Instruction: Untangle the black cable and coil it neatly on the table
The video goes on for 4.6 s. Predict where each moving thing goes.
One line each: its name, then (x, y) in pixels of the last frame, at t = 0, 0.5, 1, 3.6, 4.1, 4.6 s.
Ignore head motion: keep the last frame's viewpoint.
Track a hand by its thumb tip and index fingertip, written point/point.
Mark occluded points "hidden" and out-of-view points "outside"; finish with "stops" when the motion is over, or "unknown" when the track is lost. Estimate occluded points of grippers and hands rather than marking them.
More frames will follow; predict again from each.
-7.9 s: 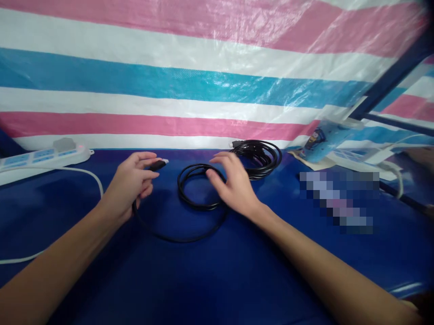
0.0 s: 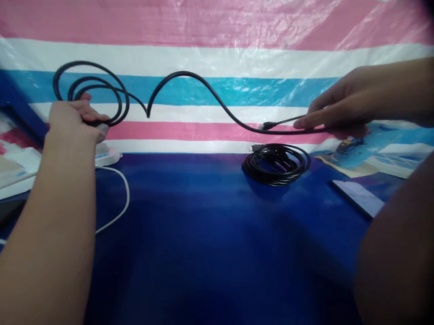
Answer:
black HDMI cable: (112, 95) (153, 56) (216, 63) (228, 84) (247, 121) (279, 68)
left hand: (102, 108)/(91, 92) (137, 39)/(129, 5) (195, 31)/outside unknown

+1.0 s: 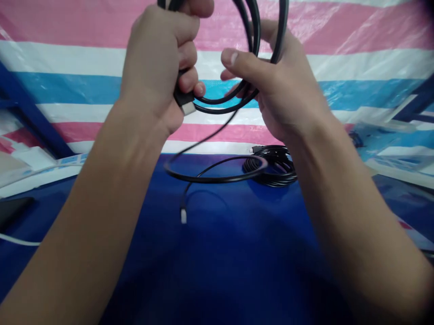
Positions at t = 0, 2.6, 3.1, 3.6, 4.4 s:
black HDMI cable: (220, 72) (231, 92) (248, 126) (278, 77) (320, 112)

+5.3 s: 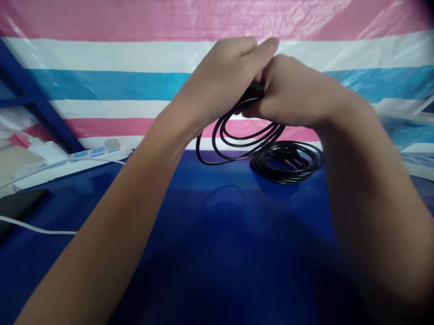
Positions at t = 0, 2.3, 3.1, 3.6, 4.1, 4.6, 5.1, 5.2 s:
black HDMI cable: (243, 126) (233, 58) (232, 60) (263, 78) (251, 58) (213, 60) (241, 81) (239, 81)
right hand: (251, 110)/(248, 109) (237, 37)/(227, 55) (263, 8)/(266, 34) (274, 60)/(278, 69) (278, 24)/(296, 36) (240, 51)/(246, 63) (253, 81)/(253, 80) (258, 75)/(257, 72)

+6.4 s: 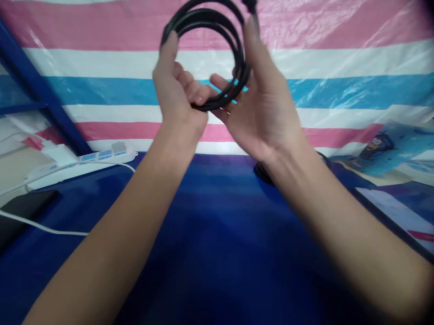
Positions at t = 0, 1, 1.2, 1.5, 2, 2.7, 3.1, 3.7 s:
black HDMI cable: (205, 54) (243, 125) (246, 155) (236, 157) (226, 159) (291, 158) (288, 161) (281, 163)
left hand: (173, 41)/(171, 80) (238, 122)/(230, 121) (233, 146)/(233, 141) (227, 144)/(221, 141) (221, 144)/(218, 149) (292, 149)/(281, 145) (276, 160)/(265, 154) (280, 156)/(269, 151)
right hand: (267, 16)/(240, 50) (247, 118)/(242, 120) (250, 141)/(246, 141) (234, 144)/(235, 148) (224, 146)/(225, 153) (292, 152)/(296, 150) (293, 166)/(298, 164) (289, 164)/(295, 162)

